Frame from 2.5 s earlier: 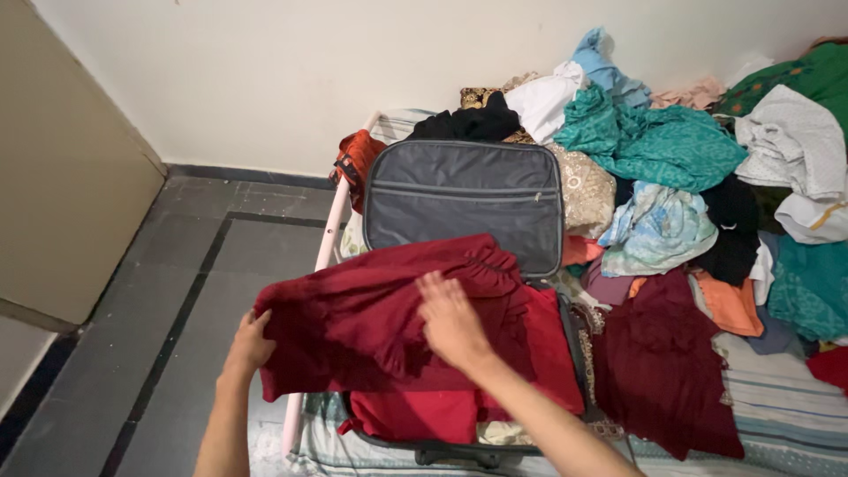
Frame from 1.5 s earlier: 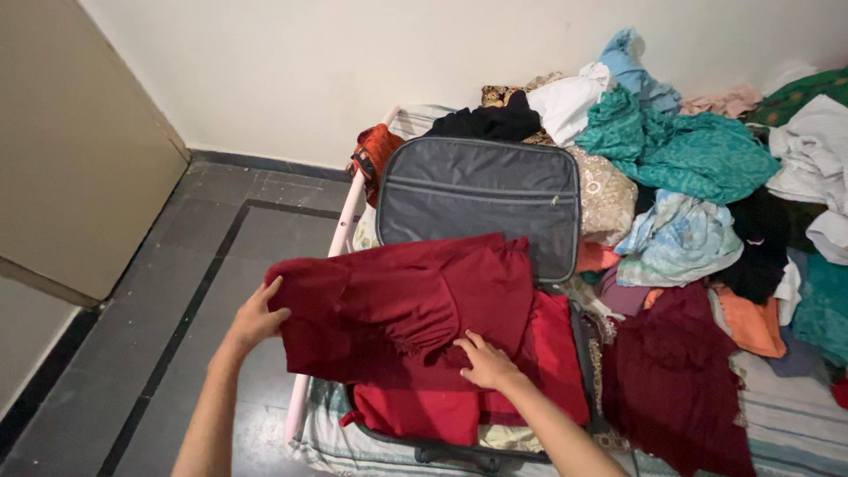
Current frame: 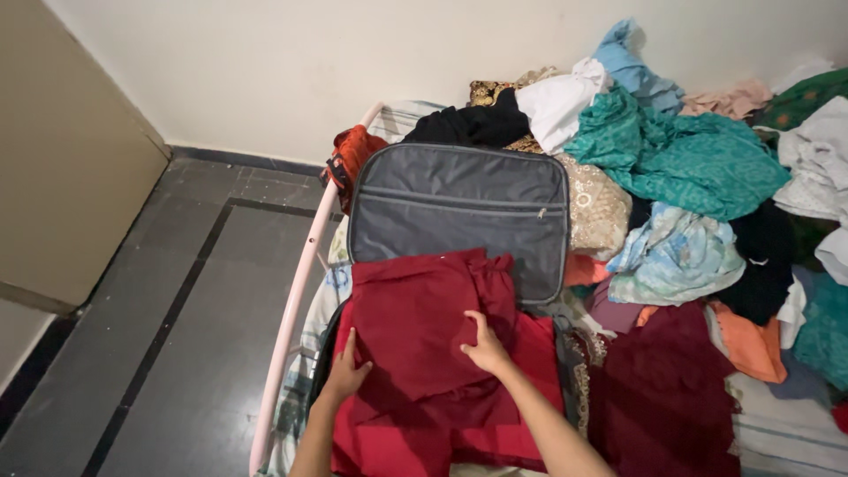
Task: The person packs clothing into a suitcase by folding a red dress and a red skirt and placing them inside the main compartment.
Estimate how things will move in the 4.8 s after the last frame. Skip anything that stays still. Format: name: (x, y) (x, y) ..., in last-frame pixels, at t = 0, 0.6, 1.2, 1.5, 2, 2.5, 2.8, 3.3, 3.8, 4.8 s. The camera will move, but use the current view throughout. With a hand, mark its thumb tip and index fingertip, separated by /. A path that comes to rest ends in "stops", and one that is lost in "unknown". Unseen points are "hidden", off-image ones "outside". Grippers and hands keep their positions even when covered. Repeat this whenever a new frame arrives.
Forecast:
dark red dress: (424, 338) (438, 343) (446, 331) (444, 332) (443, 381) (438, 375) (430, 366) (433, 363) (435, 360) (451, 367)
left hand: (372, 365)/(350, 324) (396, 370)/(360, 328) (409, 351)/(396, 325) (414, 355)/(401, 333) (388, 445)/(400, 420) (358, 369)/(363, 363) (370, 377)/(349, 359) (386, 377)/(357, 369) (385, 378)/(358, 371) (399, 361)/(399, 361)
right hand: (461, 345)/(468, 311) (503, 369)/(502, 341) (438, 440)/(445, 354) (479, 394)/(470, 350) (490, 435)/(468, 407) (461, 334)/(443, 318) (460, 366)/(448, 349) (487, 365)/(500, 347) (482, 342)/(491, 335) (484, 366)/(483, 354)

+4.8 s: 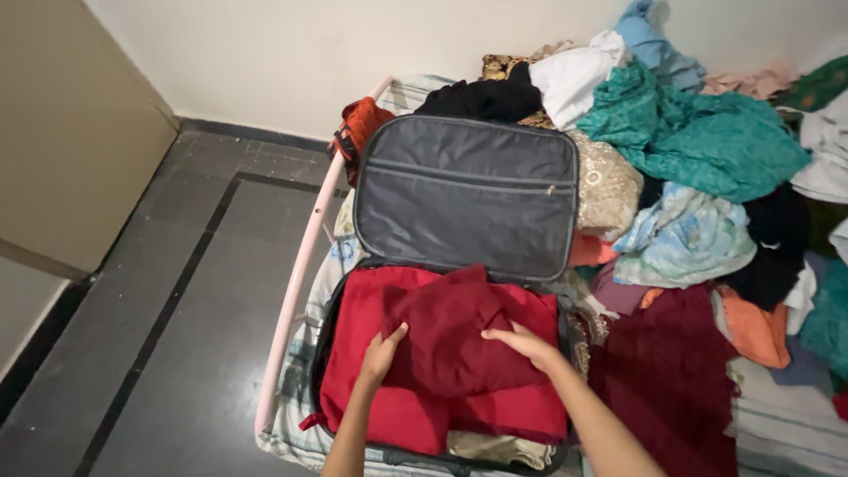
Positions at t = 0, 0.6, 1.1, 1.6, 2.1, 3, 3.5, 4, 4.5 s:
dark red dress: (453, 334) (502, 372) (501, 368) (502, 357) stops
left hand: (403, 326)/(403, 326) (475, 414)/(490, 419) (472, 419)/(466, 415) (484, 438)/(495, 356) (485, 434)/(496, 353) (491, 434)/(486, 351) (581, 390)/(592, 363) (606, 433)/(606, 397) (588, 438)/(595, 413)
right hand: (486, 334)/(485, 323) (506, 333)/(507, 290) (505, 399)/(510, 331) (515, 410)/(509, 331) (513, 409)/(506, 330) (586, 373)/(596, 349) (602, 456)/(605, 450) (620, 440)/(614, 426) (616, 448)/(598, 426)

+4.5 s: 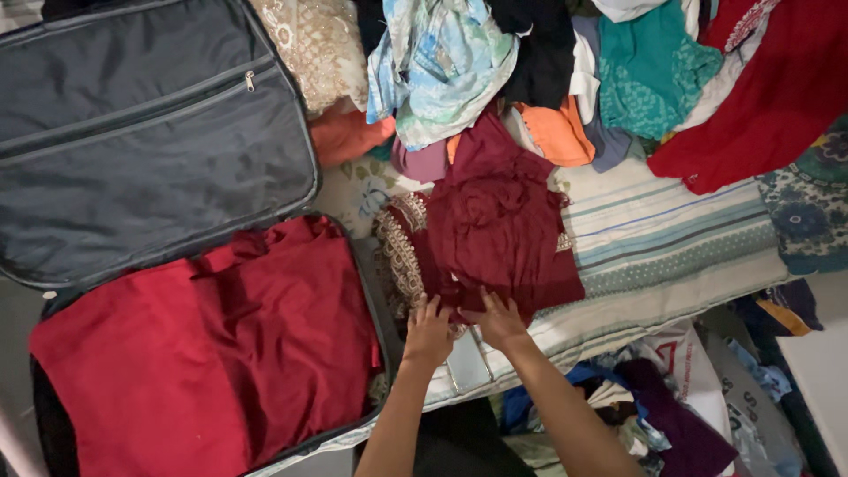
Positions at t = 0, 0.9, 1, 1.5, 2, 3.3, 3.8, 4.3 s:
maroon lace-hemmed garment: (497, 232) (493, 235) (494, 235) (435, 267) (240, 384) outside outside outside
left hand: (449, 332)/(448, 304) (451, 330)/(443, 303) (458, 330)/(435, 296) (390, 262)/(357, 248) outside/(42, 313) outside outside outside
right hand: (481, 322)/(461, 310) (460, 296)/(460, 289) (456, 285)/(452, 276) (427, 256)/(425, 224) (362, 360)/(362, 282) (389, 286)/(385, 256) (374, 119)/(384, 97) (246, 54)/(244, 34)

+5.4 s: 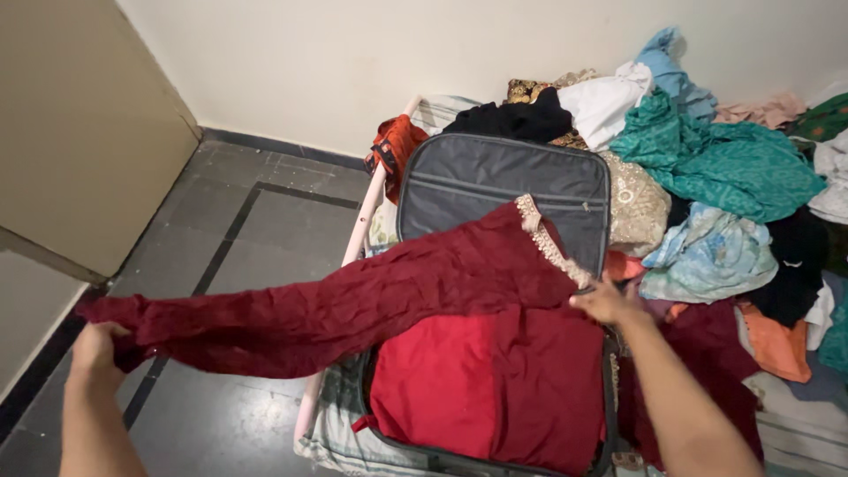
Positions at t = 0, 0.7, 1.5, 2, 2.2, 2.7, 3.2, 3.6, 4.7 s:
maroon lace-hemmed garment: (358, 302) (423, 272) (418, 270) (423, 283) (422, 308) (433, 318) (446, 304) (458, 295) (476, 265)
left hand: (123, 328)/(127, 315) (390, 252)/(363, 202) (392, 332)/(365, 298) (317, 371)/(308, 356) (325, 435)/(324, 408) (355, 343)/(350, 293) (343, 267)/(339, 258) (372, 307)/(367, 293) (437, 302)/(409, 276)
right hand: (567, 301)/(570, 300) (455, 229)/(441, 229) (385, 223)/(374, 217) (433, 212)/(427, 206) (409, 249)/(413, 236) (406, 291)/(395, 275) (521, 253)/(517, 241) (534, 254)/(537, 240) (452, 325)/(440, 293)

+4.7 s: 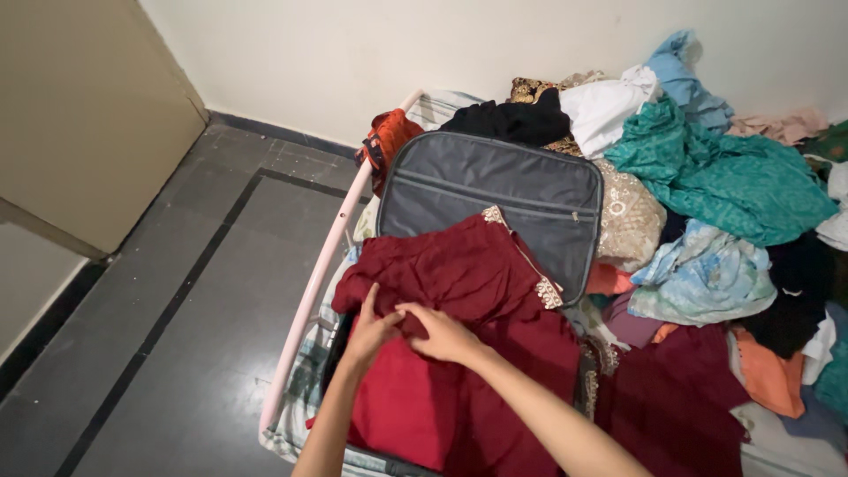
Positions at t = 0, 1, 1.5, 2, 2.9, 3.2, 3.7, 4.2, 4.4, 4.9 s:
maroon lace-hemmed garment: (444, 278) (341, 357) (363, 349) (396, 335) (394, 313) (411, 311) (398, 355) (396, 352) (393, 358) (402, 342)
left hand: (402, 314)/(378, 284) (238, 386)/(217, 355) (343, 322)/(319, 280) (388, 308)/(382, 282) (374, 343)/(360, 320) (358, 328)/(360, 303) (345, 373)/(330, 346) (347, 385)/(334, 347) (345, 390)/(334, 351) (343, 356)/(329, 312)
right hand: (408, 341)/(399, 307) (299, 459)/(272, 421) (405, 369)/(393, 348) (470, 342)/(476, 313) (439, 320)/(440, 297) (458, 339)/(462, 322) (418, 409)/(436, 399) (421, 418)/(446, 408) (415, 431)/(443, 419) (414, 380)/(439, 330)

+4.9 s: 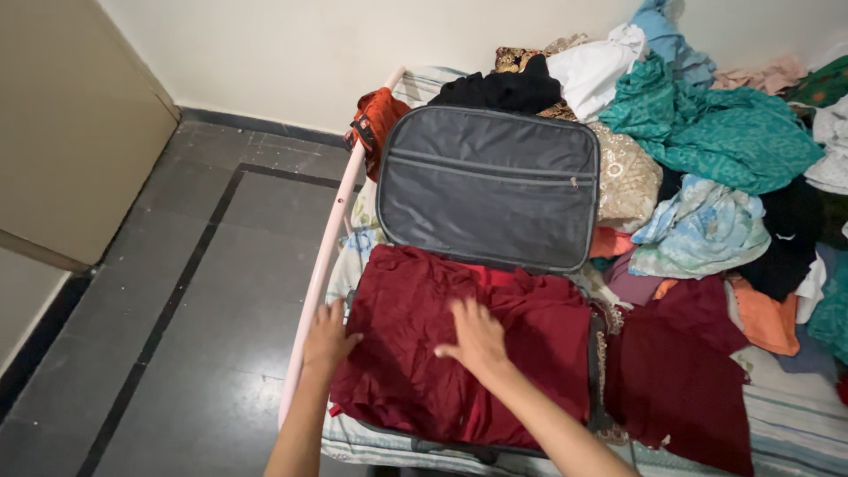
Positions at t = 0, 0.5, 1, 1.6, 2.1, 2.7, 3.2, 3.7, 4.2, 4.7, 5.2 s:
plain maroon cloth: (678, 391) (678, 391) (678, 391) (678, 391) (678, 391) (678, 391) (678, 391) (680, 377) (710, 361) (719, 338) (643, 306)
left hand: (362, 340)/(343, 299) (390, 343)/(400, 271) (398, 344)/(398, 274) (394, 320)/(393, 280) (526, 279)/(518, 247) (604, 361)/(610, 340) (617, 400)/(624, 379) (608, 421)/(616, 398) (646, 395)/(666, 360) (614, 335)/(611, 311) (539, 260)/(531, 268)
right hand: (438, 355)/(457, 304) (445, 355)/(431, 288) (445, 351)/(429, 287) (447, 313)/(443, 279) (582, 300)/(591, 275) (653, 408)/(670, 386) (647, 428)/(664, 438) (650, 420)/(641, 440) (690, 384)/(699, 387) (741, 346)/(752, 337) (711, 296)/(714, 262)

